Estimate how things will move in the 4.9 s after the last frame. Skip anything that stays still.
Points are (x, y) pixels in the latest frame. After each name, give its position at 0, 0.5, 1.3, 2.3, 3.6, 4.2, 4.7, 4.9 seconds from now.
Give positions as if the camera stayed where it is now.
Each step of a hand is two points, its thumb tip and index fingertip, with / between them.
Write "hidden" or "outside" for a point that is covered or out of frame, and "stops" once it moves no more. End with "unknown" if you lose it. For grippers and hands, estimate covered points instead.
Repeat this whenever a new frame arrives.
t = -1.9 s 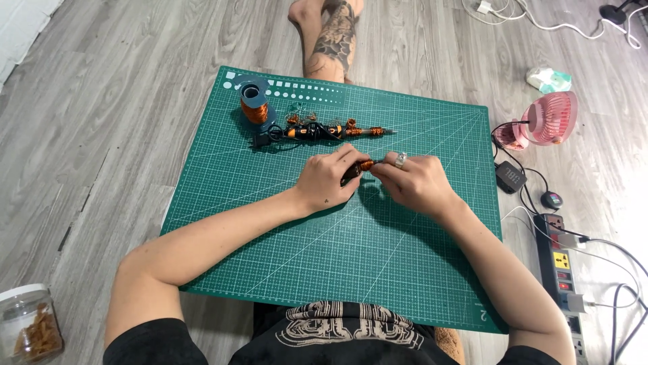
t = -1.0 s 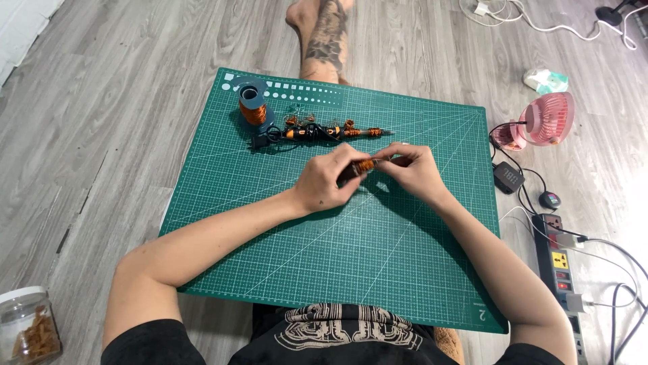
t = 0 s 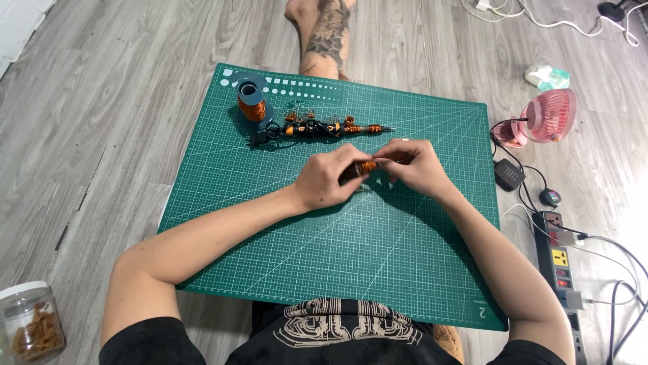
motor armature with copper windings: (355, 170) (343, 157) (352, 177) (349, 159) (356, 157) stops
left hand: (365, 173)/(370, 158) (361, 155)/(353, 143) (370, 182)/(368, 178) (363, 160)/(364, 143) (360, 164)/(360, 140) (354, 169)/(366, 141) (359, 169)/(366, 141) (361, 168)/(366, 141)
right hand: (378, 163)/(377, 159) (368, 174)/(363, 168) (390, 160)/(385, 151) (367, 162)/(367, 152) (375, 152)/(376, 143) stops

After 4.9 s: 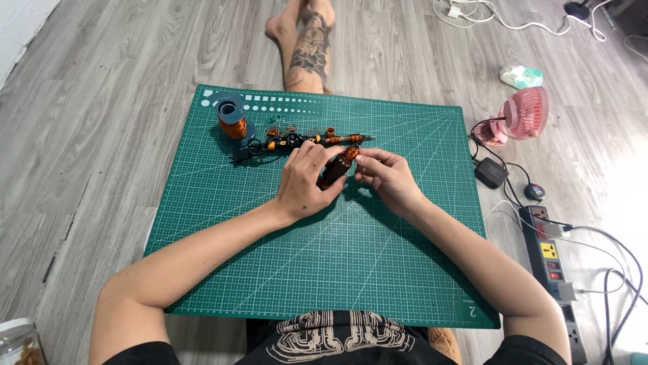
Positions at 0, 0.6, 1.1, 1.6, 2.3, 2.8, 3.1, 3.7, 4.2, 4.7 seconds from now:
motor armature with copper windings: (337, 167) (339, 168) (335, 170) (327, 154) (323, 155) (327, 157) (337, 162) (330, 150) (321, 146) (322, 151)
left hand: (343, 175)/(346, 148) (336, 178)/(353, 145) (338, 178)/(352, 145) (337, 161)/(328, 134) (340, 161)/(318, 139) (341, 160)/(338, 143) (344, 169)/(349, 153) (343, 157)/(333, 131) (337, 147)/(316, 134) (336, 149)/(302, 143)
right hand: (356, 157)/(355, 152) (355, 160)/(353, 152) (355, 164)/(348, 149) (340, 177)/(341, 168) (337, 183)/(337, 177) (350, 179)/(350, 175) (355, 173)/(365, 172) (345, 175)/(350, 172) (334, 176)/(338, 167) (341, 177)/(342, 160)

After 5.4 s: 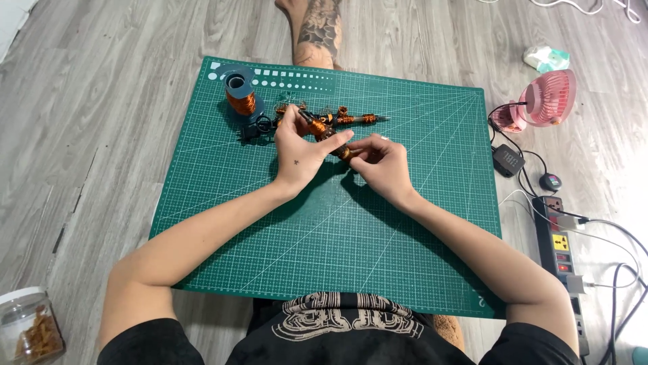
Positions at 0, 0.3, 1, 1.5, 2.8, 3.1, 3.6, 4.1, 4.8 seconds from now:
motor armature with copper windings: (330, 138) (327, 139) (324, 138) (332, 134) (345, 147) (341, 147) (341, 149) (340, 146) (328, 133)
left hand: (349, 133)/(308, 128) (348, 135)/(310, 133) (350, 134)/(308, 134) (355, 134)/(346, 123) (354, 152)/(360, 136) (339, 147)/(358, 128) (344, 156)/(359, 127) (353, 153)/(348, 131) (346, 133)/(309, 126)
right hand: (355, 161)/(348, 148) (357, 160)/(352, 151) (343, 168)/(344, 162) (355, 154)/(354, 148) (362, 157)/(359, 144) (361, 156)/(357, 139) (356, 161)/(354, 137) (354, 161)/(356, 154) (338, 167)/(341, 159)

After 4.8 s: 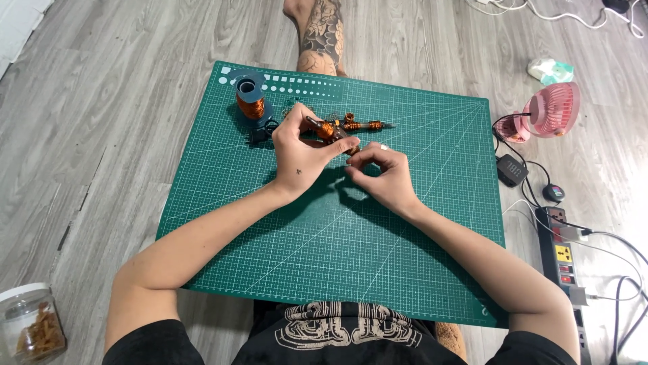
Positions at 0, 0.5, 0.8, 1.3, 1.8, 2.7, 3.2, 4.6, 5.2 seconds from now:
motor armature with copper windings: (336, 137) (343, 152) (347, 154) (353, 151) (349, 154) (361, 156) (359, 153) (347, 159) (351, 154)
left hand: (354, 137)/(318, 130) (362, 160)/(329, 141) (366, 168)/(343, 140) (359, 157)/(365, 134) (371, 169)/(363, 141) (366, 174)/(371, 157) (363, 163)/(373, 136) (371, 168)/(364, 149) (363, 163)/(357, 143)
right hand: (345, 171)/(348, 164) (360, 173)/(367, 163) (366, 162)/(361, 142) (378, 147)/(375, 146) (371, 157)/(367, 150) (376, 154)/(375, 148) (368, 158)/(374, 145) (361, 163)/(358, 159) (363, 162)/(362, 157)

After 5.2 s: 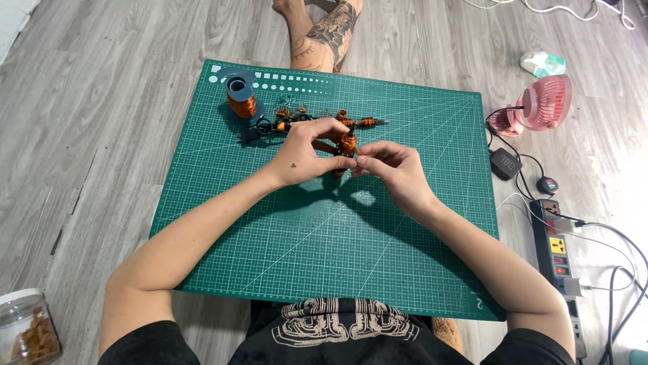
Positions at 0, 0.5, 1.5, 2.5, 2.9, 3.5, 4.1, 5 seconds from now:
motor armature with copper windings: (345, 151) (332, 141) (341, 150) (341, 149) (352, 146) (336, 144) stops
left hand: (357, 160)/(351, 140) (352, 140)/(320, 126) (366, 154)/(333, 138) (364, 158)/(351, 148) (358, 155)/(357, 143) (349, 154)/(333, 134) (361, 161)/(349, 142) (351, 157)/(335, 137)
right hand: (357, 159)/(357, 154) (340, 169)/(340, 161) (351, 159)/(352, 153) (360, 153)/(359, 157) (373, 138)/(369, 143) (347, 165)/(349, 159) (357, 161)/(354, 158) (342, 171)/(346, 164)

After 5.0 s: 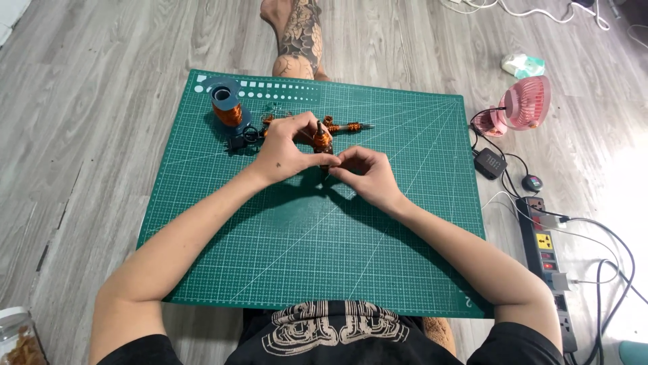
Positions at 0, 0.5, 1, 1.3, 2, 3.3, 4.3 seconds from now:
motor armature with copper windings: (323, 149) (319, 148) (324, 151) (321, 152) (329, 155) (327, 157) (330, 160)
left hand: (338, 160)/(321, 140) (350, 155)/(339, 141) (352, 147)/(344, 135) (352, 147)/(331, 142) (342, 162)/(336, 135) (350, 163)/(323, 150) (348, 166)/(328, 151)
right hand: (330, 174)/(334, 167) (332, 171)/(334, 165) (340, 168)/(338, 162) (335, 177)/(333, 171) (346, 167)/(342, 154) (331, 180)/(337, 156) (340, 171)/(344, 147)

